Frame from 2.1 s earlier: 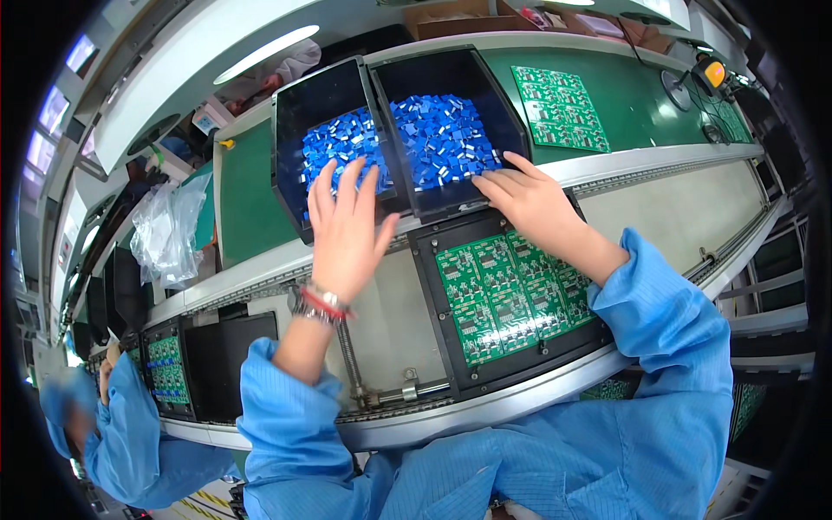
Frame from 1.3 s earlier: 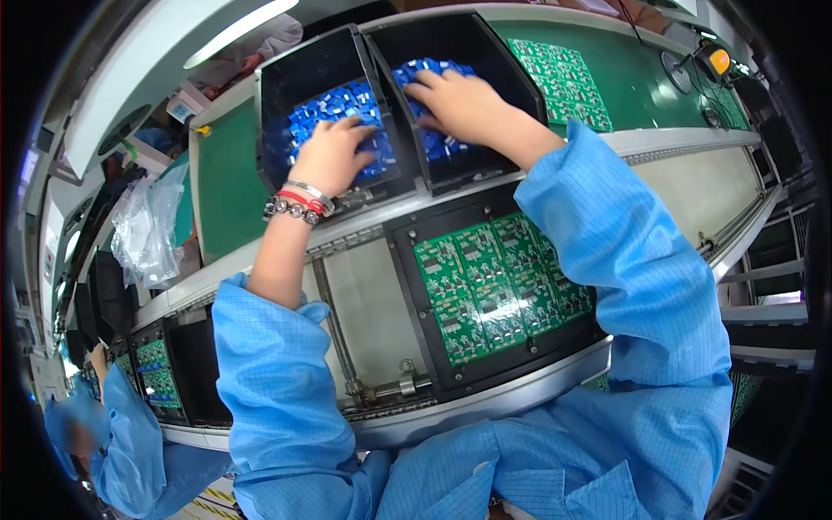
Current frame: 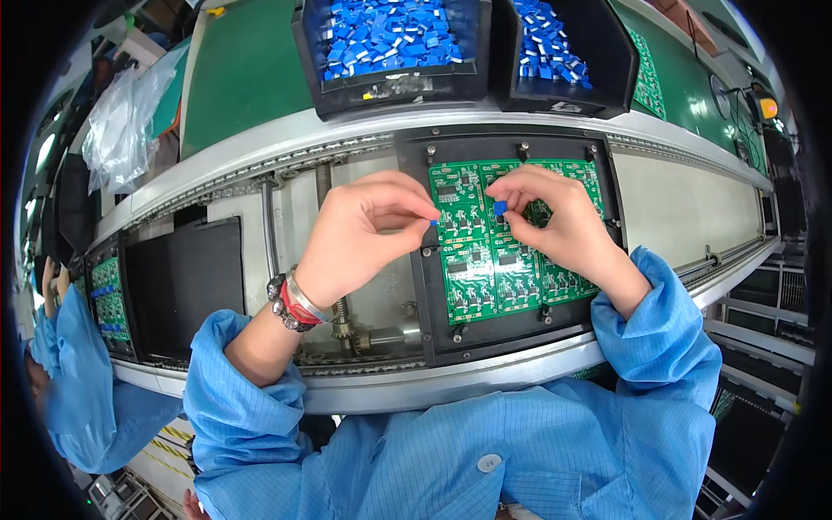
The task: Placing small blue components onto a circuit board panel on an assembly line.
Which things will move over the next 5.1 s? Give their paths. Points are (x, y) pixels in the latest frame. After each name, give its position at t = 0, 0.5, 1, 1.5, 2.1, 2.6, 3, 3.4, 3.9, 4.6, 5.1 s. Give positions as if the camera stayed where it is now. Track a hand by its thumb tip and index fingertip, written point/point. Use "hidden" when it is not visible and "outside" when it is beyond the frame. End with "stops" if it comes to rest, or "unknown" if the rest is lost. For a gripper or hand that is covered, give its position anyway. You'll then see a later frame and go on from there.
small blue component: (433, 221) (423, 218) (412, 220) (392, 228) (369, 237) stops
small blue component: (499, 208) (485, 214) (432, 214) stops
small blue component: hidden hidden hidden hidden hidden (452, 302) (421, 315) (423, 307) (413, 308) (392, 312) (319, 327)
small blue component: hidden hidden hidden hidden hidden hidden hidden (388, 226) (347, 309) (341, 310) (337, 311)
left hand: (422, 228)/(437, 215) (416, 227)/(431, 201) (400, 230)/(421, 207) (391, 224)/(403, 213) (403, 69)/(440, 57) (429, 18)/(433, 12) (419, 51)/(421, 32) (378, 250)/(402, 219) (340, 320)/(351, 301) (337, 328)/(350, 299) (288, 262)/(295, 229)
right hand: (512, 217)/(493, 197) (493, 223)/(478, 201) (575, 88)/(565, 53) (520, 58)/(514, 43) (552, 57)/(546, 46) (470, 305)/(455, 296) (447, 313)/(436, 298) (443, 310)/(435, 292) (434, 309)/(415, 300) (411, 315)/(397, 307) (418, 302)/(388, 280)

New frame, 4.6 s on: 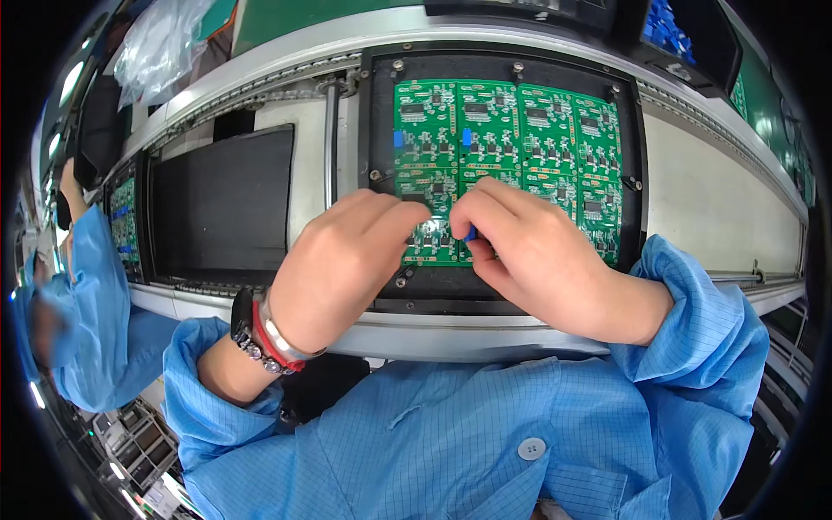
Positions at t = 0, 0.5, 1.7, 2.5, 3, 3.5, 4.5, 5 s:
small blue component: (469, 234) (377, 240) stops
small blue component: hidden hidden (651, 32) (538, 148) (517, 149) (463, 148) stops
small blue component: hidden hidden hidden (435, 105) (410, 131) (405, 137) (346, 173) (346, 173)
left hand: (393, 248)/(416, 215) (351, 159)/(367, 120) outside (442, 125)/(458, 110) (413, 141)/(428, 126) (402, 155)/(421, 117) outside outside
right hand: (481, 247)/(470, 232) (492, 232)/(466, 199) (657, 31)/(662, 30) (538, 152)/(526, 143) (523, 164)/(509, 137) (523, 138)/(499, 75) (679, 13)/outside (466, 253)/(440, 250)

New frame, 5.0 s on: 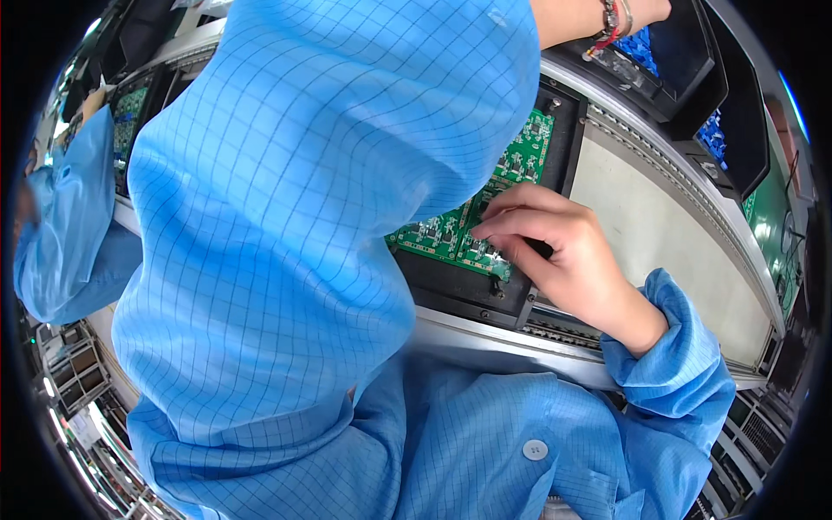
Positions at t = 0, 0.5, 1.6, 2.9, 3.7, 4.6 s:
black tray with green circuit board panel: hidden hidden (258, 424) (258, 424) (258, 424) (269, 398)
small blue component: hidden (470, 235) (452, 228) (419, 217) (445, 212) (434, 210)
small blue component: hidden hidden (388, 197) hidden (364, 207) (364, 207)
left hand: (637, 7)/(634, 7) (685, 36)/(702, 41) (379, 205)/(400, 177) (349, 203)/(384, 174) (195, 260)/(191, 215) (184, 314)/(185, 329)
right hand: (501, 244)/(482, 234) (482, 245)/(471, 226) (459, 231)/(444, 220) (428, 225)/(419, 204) (457, 216)/(463, 207) (522, 194)/(500, 162)

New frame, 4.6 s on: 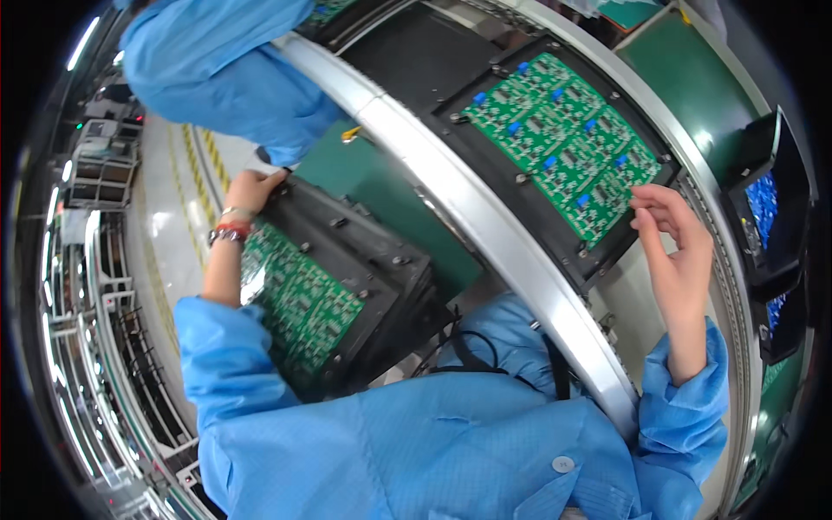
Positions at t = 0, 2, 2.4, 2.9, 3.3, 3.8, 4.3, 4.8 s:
black tray with green circuit board panel: (296, 296) (681, 364) (693, 336) (692, 346) (701, 353) (744, 375) stops
left hand: (282, 174)/(268, 188) (664, 271)/(682, 221) (662, 267)/(673, 226) (663, 275)/(678, 236) (674, 286)/(689, 246) (749, 198)/(753, 200) (696, 133)/(704, 138) (720, 135)/(723, 127)
right hand: (642, 217)/(637, 191) (707, 404)/(702, 386) (720, 366)/(710, 353) (713, 377)/(704, 365) (727, 387)/(724, 378) (740, 235)/(739, 216) (739, 230)/(740, 227) (748, 253)/(748, 243)

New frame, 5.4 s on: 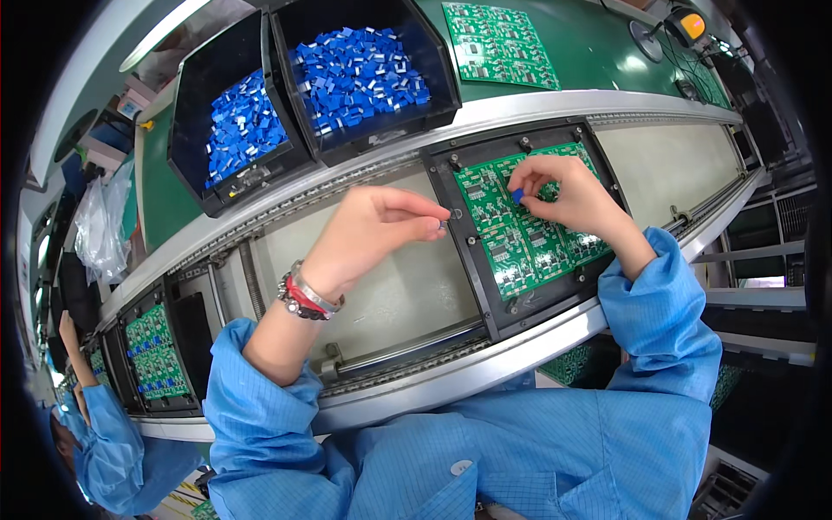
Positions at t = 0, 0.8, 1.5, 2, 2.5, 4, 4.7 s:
small blue component: (517, 195) (506, 207) (469, 222) stops
small blue component: (443, 224) (454, 221) (434, 231) (420, 239) stops
left hand: (433, 227)/(442, 214) (448, 228)/(456, 198) (436, 229)/(449, 213) (414, 217)/(431, 195) (257, 152)/(265, 137) (402, 336)/(411, 317) (395, 335)/(407, 308)
right hand: (528, 203)/(516, 190) (517, 214)/(510, 197) (494, 180)/(470, 146) (352, 128)/(340, 124) (366, 90)/(366, 87) (407, 192)/(393, 168) (361, 96)/(362, 97)

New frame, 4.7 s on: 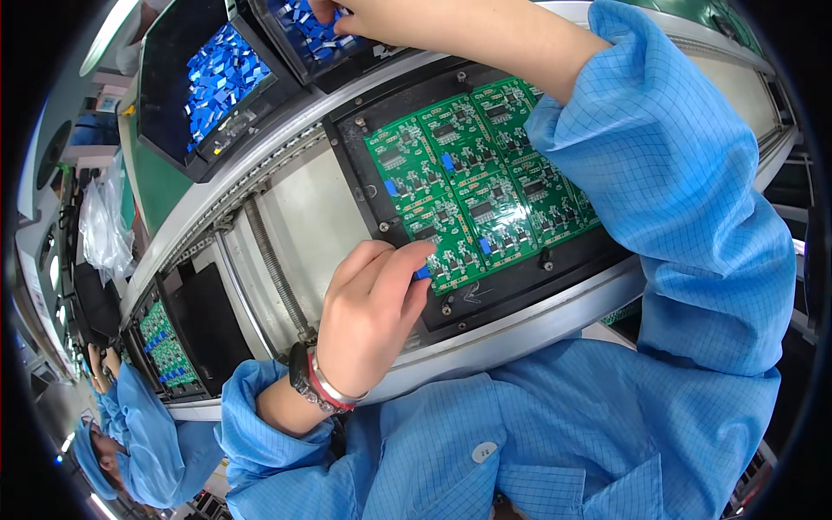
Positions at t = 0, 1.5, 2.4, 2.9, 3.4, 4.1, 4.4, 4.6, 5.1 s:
small blue component: (422, 270) (337, 316) stops
small blue component: hidden (527, 141) (518, 151) (487, 159) (457, 167) stops
small blue component: hidden hidden (309, 116) (431, 187) (403, 195) stops
left hand: (420, 282)/(431, 251) (230, 92)/(239, 78) (265, 151)/(273, 122) (404, 207)/(408, 179) (391, 202)/(401, 170) (254, 81)/(244, 47) (253, 94)/(258, 72) (263, 91)/(259, 84) (248, 103)/(254, 96)
right hand: (349, 17)/(351, 18) (527, 154)/(513, 133) (512, 161)/(485, 139) (462, 136)/(419, 112) (330, 6)/outside (396, 17)/(397, 22) (402, 16)/(396, 15) (385, 5)/(381, 1) (475, 237)/(458, 234)

